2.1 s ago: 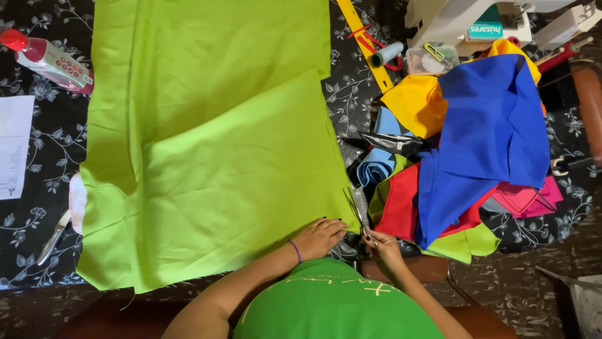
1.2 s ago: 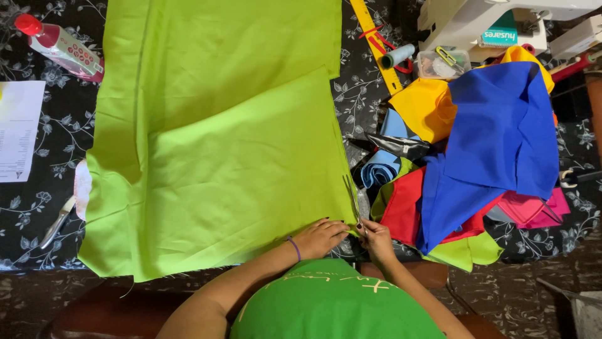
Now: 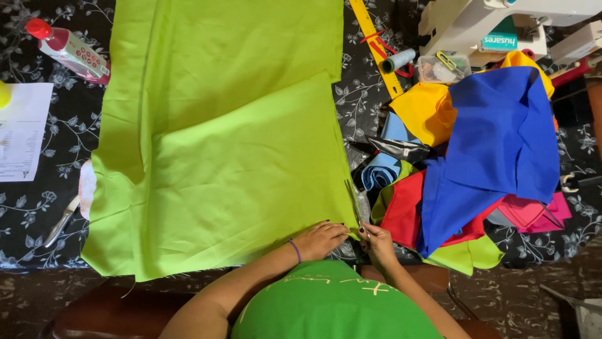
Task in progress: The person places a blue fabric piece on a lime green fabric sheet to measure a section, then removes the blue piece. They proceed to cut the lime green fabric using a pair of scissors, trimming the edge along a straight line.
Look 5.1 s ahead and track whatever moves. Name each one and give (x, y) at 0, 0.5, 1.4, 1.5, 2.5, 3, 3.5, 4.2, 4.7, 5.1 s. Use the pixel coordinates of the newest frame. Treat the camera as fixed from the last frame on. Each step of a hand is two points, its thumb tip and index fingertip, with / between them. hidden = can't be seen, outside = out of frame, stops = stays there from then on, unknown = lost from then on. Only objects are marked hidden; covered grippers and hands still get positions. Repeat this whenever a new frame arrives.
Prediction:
metal scissors: (357, 213) (355, 203) (354, 196) (354, 196) (353, 197) (354, 200) (352, 190) (350, 181) stops
right hand: (357, 227)/(359, 220) (352, 214)/(352, 210) (351, 207)/(353, 203) (352, 206)/(353, 203) (347, 208)/(352, 202) (349, 209)/(352, 205) (350, 200)/(350, 198) (344, 193)/(348, 188) stops

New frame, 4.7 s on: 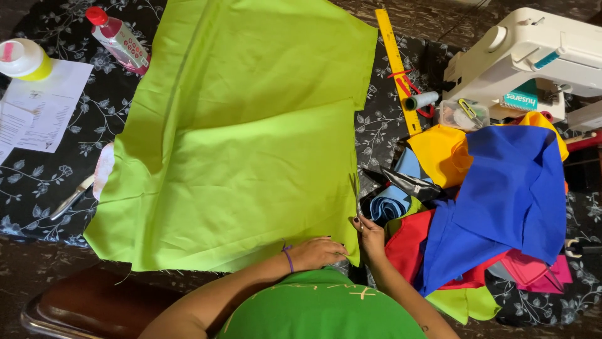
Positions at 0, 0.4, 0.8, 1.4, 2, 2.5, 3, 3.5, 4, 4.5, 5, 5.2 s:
metal scissors: (358, 207) (358, 207) (358, 208) (354, 199) (353, 190) (351, 192) (350, 193) (354, 193) (354, 182) (352, 177) stops
left hand: (338, 259)/(348, 254) (340, 262)/(350, 256) (339, 260)/(348, 253) (325, 248)/(344, 250) stops
right hand: (350, 216)/(355, 212) (349, 218)/(355, 213) (348, 219)/(354, 213) (352, 212)/(350, 205) (348, 202)/(348, 196) (346, 203)/(350, 196) (346, 203)/(350, 197) (351, 204)/(350, 198) (349, 192)/(347, 188) (347, 187)/(347, 184) stops

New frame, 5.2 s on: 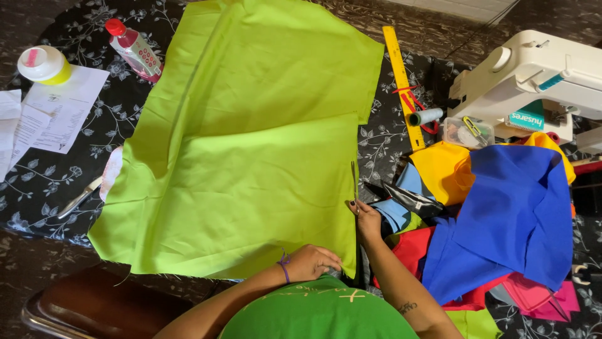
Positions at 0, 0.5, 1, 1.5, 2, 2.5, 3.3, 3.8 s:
metal scissors: (356, 192) (355, 196) (362, 249) (363, 244) (357, 293) (346, 288) (353, 251) (353, 250)
lime green fabric sheet: (248, 143) (249, 144) (248, 144) (245, 142) (247, 146) (245, 143) (253, 132) (253, 134)
left hand: (326, 266)/(341, 269) (325, 265)/(340, 269) (318, 269)/(324, 262) (247, 252)/(218, 213) (236, 268)/(212, 227) (298, 287)/(311, 249) (321, 266)/(322, 262) (324, 263)/(323, 261)
right hand: (349, 202)/(353, 198) (349, 206)/(351, 201) (356, 262)/(362, 248) (367, 264)/(370, 256) (351, 313)/(358, 307) (331, 293)/(335, 293) (344, 256)/(343, 256) (347, 262)/(346, 265)

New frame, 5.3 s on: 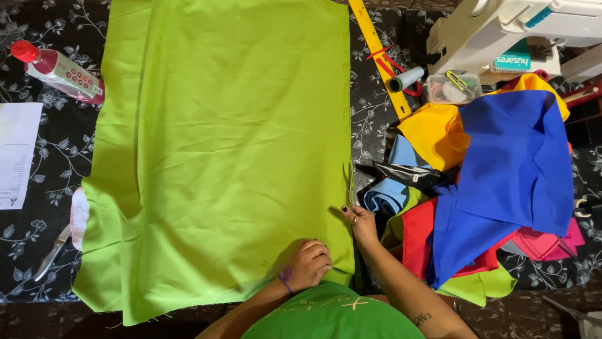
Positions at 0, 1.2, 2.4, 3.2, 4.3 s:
metal scissors: (351, 195) (349, 199) (350, 180) (349, 183) (350, 165)
right hand: (342, 207)/(342, 212) (336, 211)/(354, 223) (340, 192)/(345, 201) (336, 196)/(351, 205) (339, 176)/(339, 180)

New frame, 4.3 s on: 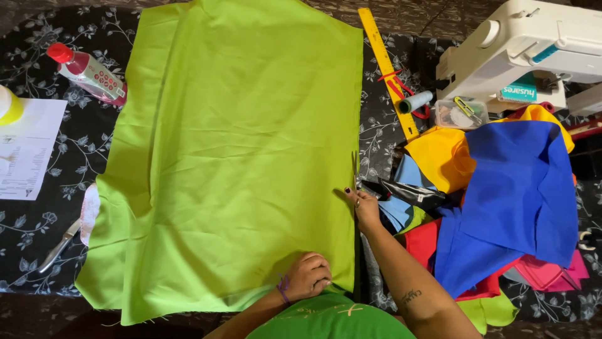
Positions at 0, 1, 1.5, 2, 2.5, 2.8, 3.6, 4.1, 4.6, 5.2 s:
metal scissors: (357, 180) (355, 182) (357, 165) (354, 165) (354, 168) (355, 168) (355, 152) (355, 154) (355, 149) (354, 142)
right hand: (346, 190)/(345, 194) (344, 192)/(350, 200) (348, 174)/(345, 177) (347, 173)/(347, 179) (342, 177)/(353, 185) (343, 177)/(355, 185) (346, 158)/(349, 169) (343, 162)/(346, 170) (346, 155)/(352, 166) (345, 148)/(358, 161)

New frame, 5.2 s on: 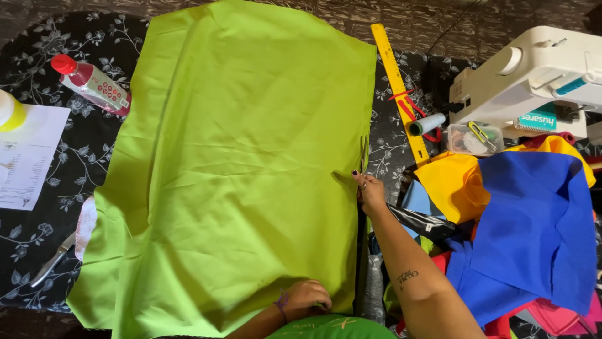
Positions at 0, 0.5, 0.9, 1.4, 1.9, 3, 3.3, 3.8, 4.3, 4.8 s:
metal scissors: (362, 165) (362, 163) (362, 165) (362, 166) (364, 162) (364, 153) (363, 154) (364, 140) stops
lime green fabric sheet: (241, 166) (242, 165) (240, 165) (239, 165) (238, 163) (235, 154) stops
left hand: (333, 313)/(330, 310) (333, 312)/(329, 309) (333, 312)/(330, 309) (331, 311)/(329, 309) (312, 257)/(301, 227) (292, 239)/(274, 201) stops
right hand: (353, 170)/(366, 185) (352, 169)/(365, 184) (351, 171)/(364, 186) (348, 174)/(354, 182) (354, 169)/(369, 182) (352, 161)/(363, 173) (351, 162)/(358, 172) (356, 147)/(361, 159) (354, 143)/(362, 155) (353, 144)/(355, 153)

